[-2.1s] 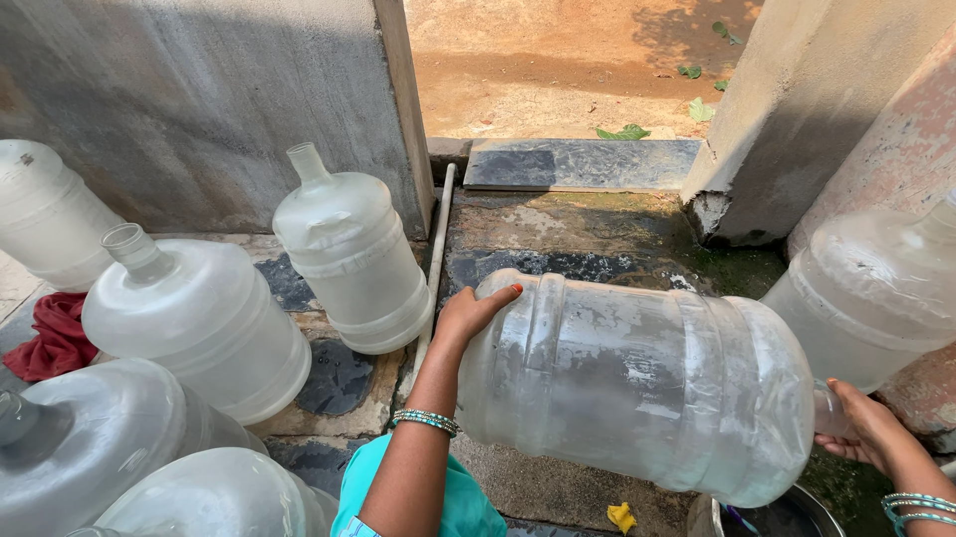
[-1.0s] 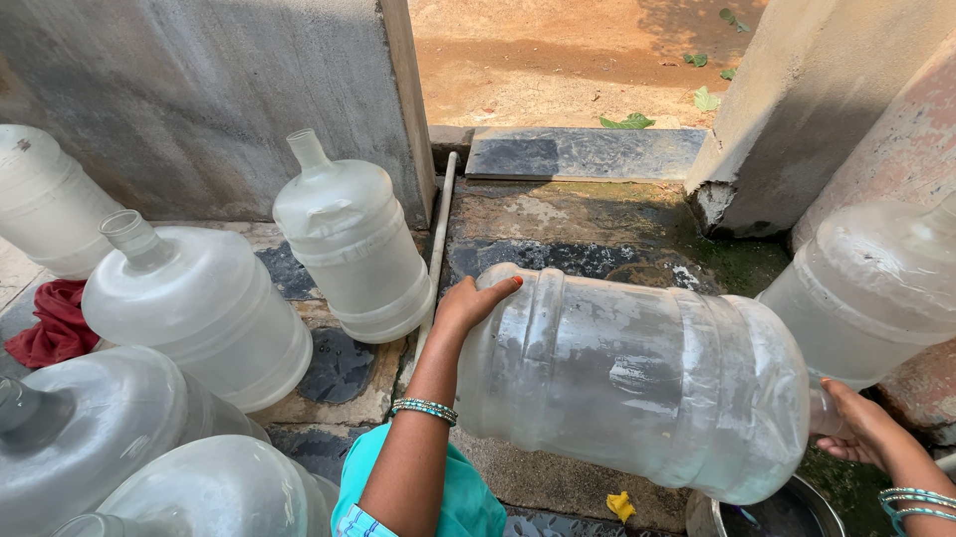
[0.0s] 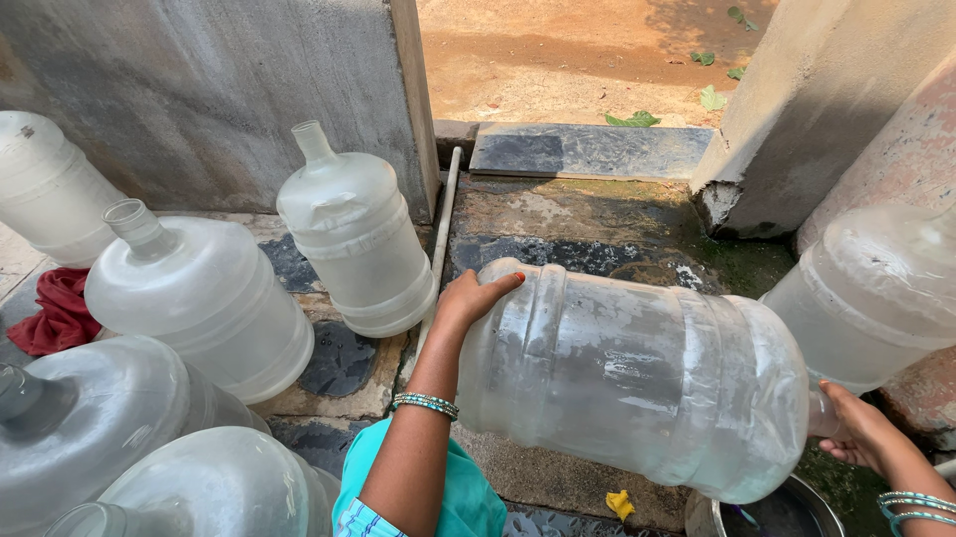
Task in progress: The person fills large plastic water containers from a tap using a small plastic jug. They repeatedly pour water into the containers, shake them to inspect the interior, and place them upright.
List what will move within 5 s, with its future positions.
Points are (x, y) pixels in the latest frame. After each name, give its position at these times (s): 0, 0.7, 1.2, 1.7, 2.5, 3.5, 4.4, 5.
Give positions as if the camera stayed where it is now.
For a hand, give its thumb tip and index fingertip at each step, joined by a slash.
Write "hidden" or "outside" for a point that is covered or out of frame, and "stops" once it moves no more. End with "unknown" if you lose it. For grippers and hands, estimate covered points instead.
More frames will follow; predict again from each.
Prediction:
large translucent plastic water container: (635, 377) (683, 295) (650, 361) (642, 381) (636, 386) (735, 225) (744, 241) (648, 352)
left hand: (521, 281)/(471, 276) (526, 261)/(487, 222) (534, 293)/(490, 292) (530, 301)/(480, 309) (528, 301)/(476, 308) (518, 320)/(439, 198) (567, 283)/(491, 154) (520, 270)/(491, 274)
right hand: (822, 379)/(820, 412) (947, 329)/(889, 335) (855, 356)/(834, 391) (839, 367)/(822, 405) (829, 373)/(813, 418) outside/(950, 282) outside/(945, 294) (890, 328)/(862, 355)

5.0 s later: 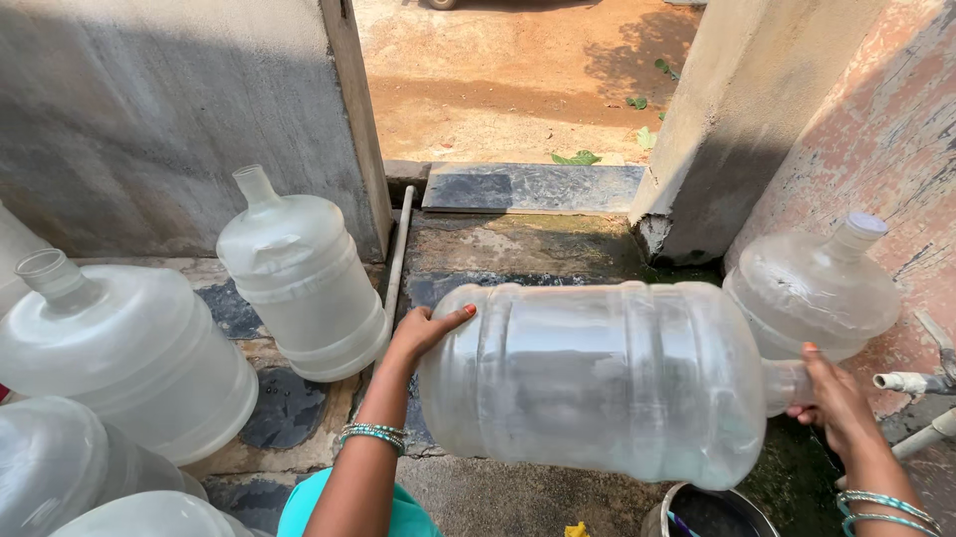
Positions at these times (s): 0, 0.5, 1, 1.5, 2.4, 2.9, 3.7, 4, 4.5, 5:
large translucent plastic water container: (597, 379) (650, 281) (599, 402) (594, 403) (649, 307) (612, 399) (590, 392) (588, 395) (583, 378) (590, 368)
left hand: (470, 305)/(443, 310) (464, 291)/(426, 228) (486, 325)/(435, 327) (478, 322)/(432, 331) (476, 303)/(433, 239) (483, 328)/(437, 331) (469, 322)/(425, 314) (472, 315)/(425, 314) (466, 307)/(426, 294) (466, 299)/(427, 280)
right hand: (806, 343)/(786, 369) (888, 331)/(837, 317) (786, 374)/(780, 417) (774, 377)/(774, 416) (894, 352)/(857, 324) (799, 372)/(796, 402) (775, 372)/(766, 408) (775, 374)/(770, 405) (776, 363)/(767, 386) (779, 357)/(765, 380)

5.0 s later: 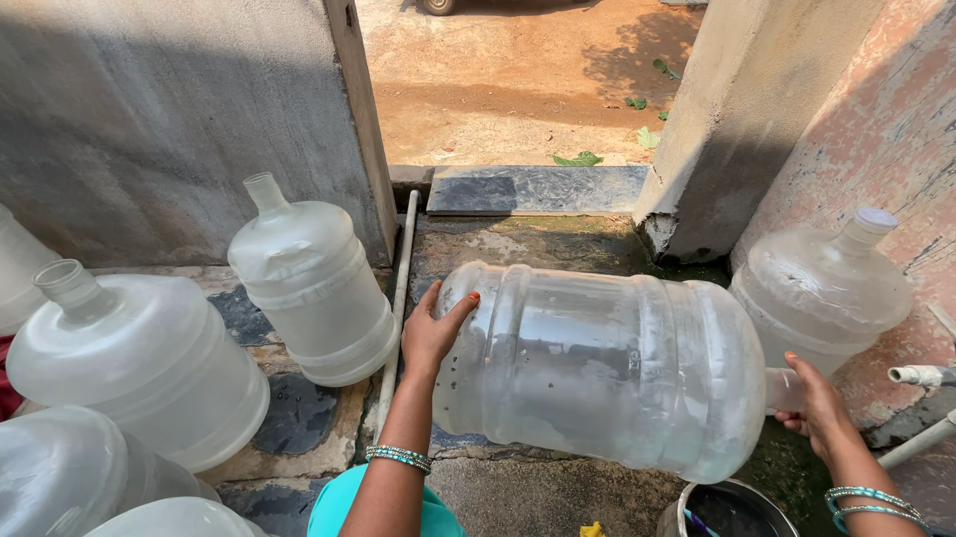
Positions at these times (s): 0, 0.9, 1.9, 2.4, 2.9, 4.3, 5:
large translucent plastic water container: (600, 368) (597, 399) (623, 297) (607, 350) (668, 268) (618, 419) (605, 418)
left hand: (477, 302)/(436, 283) (479, 317)/(421, 304) (401, 266)/(411, 236) (474, 300)/(441, 303) (419, 299)/(424, 241) (512, 336)/(464, 344) (494, 328)/(452, 342)
right hand: (790, 354)/(776, 377) (768, 362)/(768, 394) (879, 327)/(830, 318) (819, 354)/(789, 377) (922, 328)/(888, 312) (778, 388)/(777, 434) (759, 387)/(756, 441)

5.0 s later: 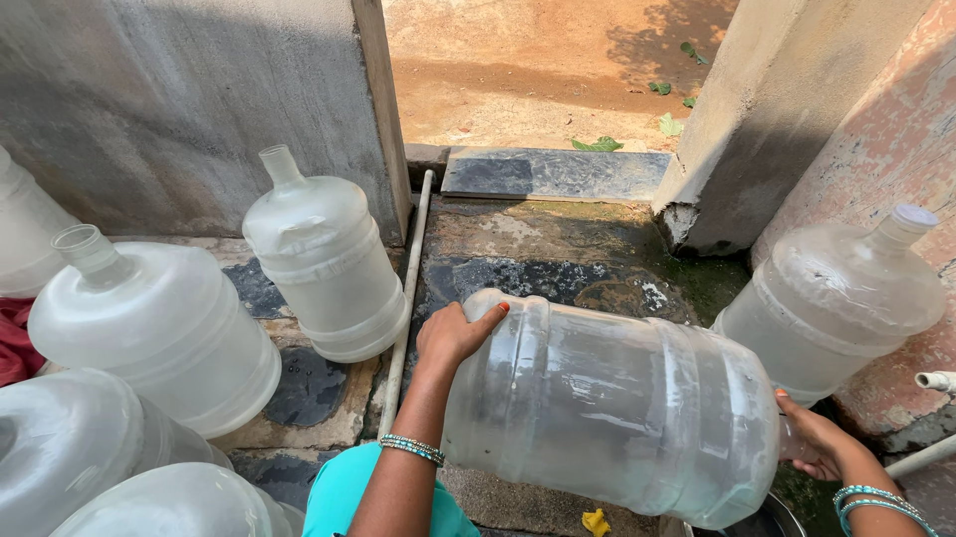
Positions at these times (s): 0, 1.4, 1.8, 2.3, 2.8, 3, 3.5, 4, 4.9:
large translucent plastic water container: (612, 407) (616, 369) (616, 392) (612, 397) (627, 399) (626, 401) (620, 397) (611, 395) (610, 393)
left hand: (505, 312)/(462, 324) (501, 304)/(454, 310) (501, 307)/(449, 310) (496, 309)/(447, 312) (513, 313)/(462, 312) (511, 312)/(458, 311) (502, 312)/(454, 313) (494, 308)/(443, 308) (491, 306)/(439, 302)
right hand: (772, 384)/(765, 438) (811, 353)/(785, 400) (795, 367)/(791, 416) (781, 377)/(785, 419) (790, 379)/(798, 426) (783, 380)/(800, 429) (776, 376)/(790, 421) (776, 378)/(789, 409) (778, 372)/(773, 423)

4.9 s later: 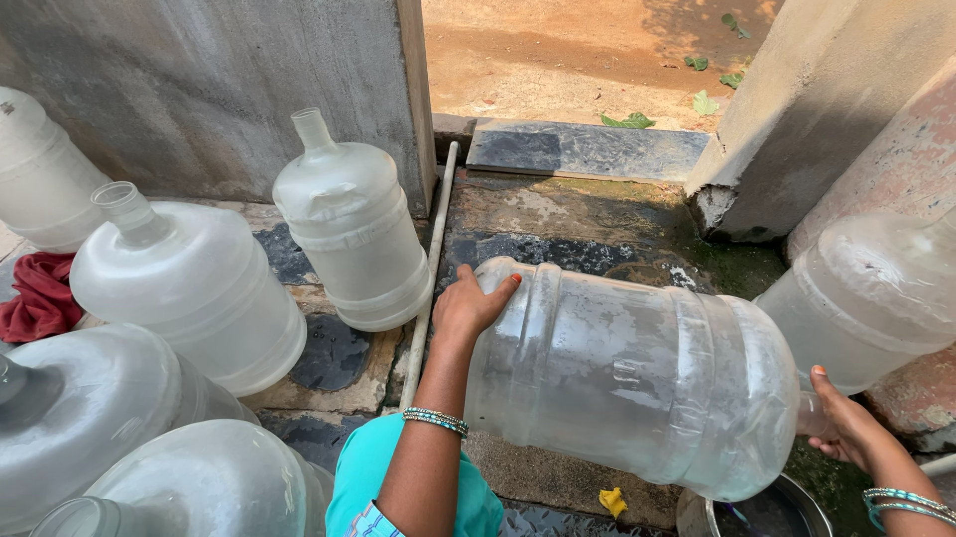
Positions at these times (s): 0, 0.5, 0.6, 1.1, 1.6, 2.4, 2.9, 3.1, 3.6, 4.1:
large translucent plastic water container: (633, 376) (632, 366) (644, 331) (663, 280) (676, 271) (626, 375) (721, 244) (647, 301) (756, 245) (643, 360)
left hand: (518, 283)/(464, 276) (518, 275)/(460, 256) (514, 270)/(456, 226) (516, 264)/(473, 218) (463, 254)/(457, 209) (512, 284)/(462, 294) (502, 322)/(460, 197) (493, 251)/(469, 237) (444, 234)/(466, 221) (517, 283)/(467, 297)
right hand: (810, 364)/(798, 415) (815, 353)/(796, 398) (858, 334)/(828, 365) (851, 336)/(822, 334) outside/(872, 325) (837, 363)/(816, 394) outside/(908, 293) (885, 344)/(841, 358) outside (872, 358)/(842, 382)

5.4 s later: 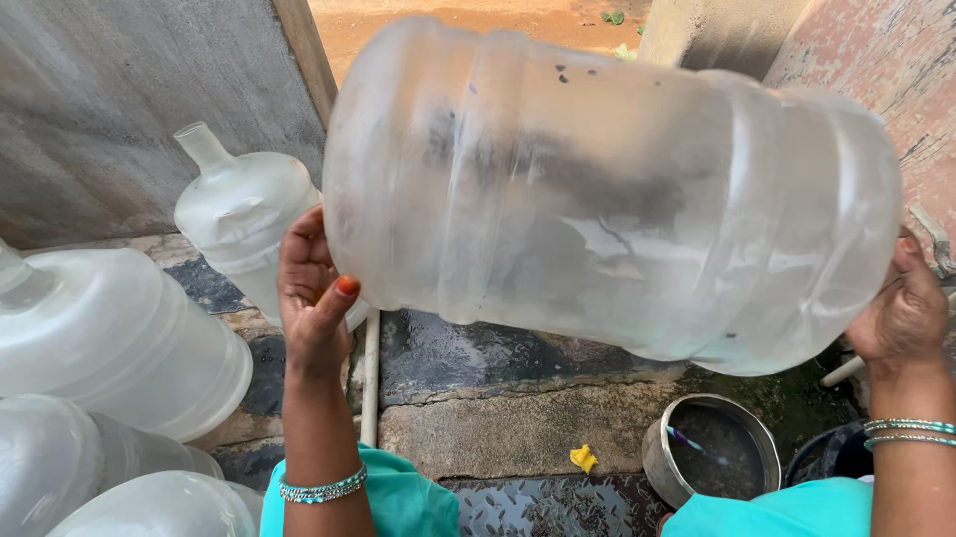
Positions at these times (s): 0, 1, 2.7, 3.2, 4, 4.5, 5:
large translucent plastic water container: (615, 201) (638, 187) (611, 342) (524, 288) (622, 198) (599, 361) (598, 213)
left hand: (356, 286)/(333, 210) (395, 290)/(353, 213) (461, 282)/(425, 322) (413, 245)/(361, 261) (403, 333)/(328, 216) (466, 294)/(417, 312) (412, 311)/(354, 222)
right hand: (890, 245)/(853, 230) (924, 231)/(867, 224) (782, 277)/(769, 312) unknown

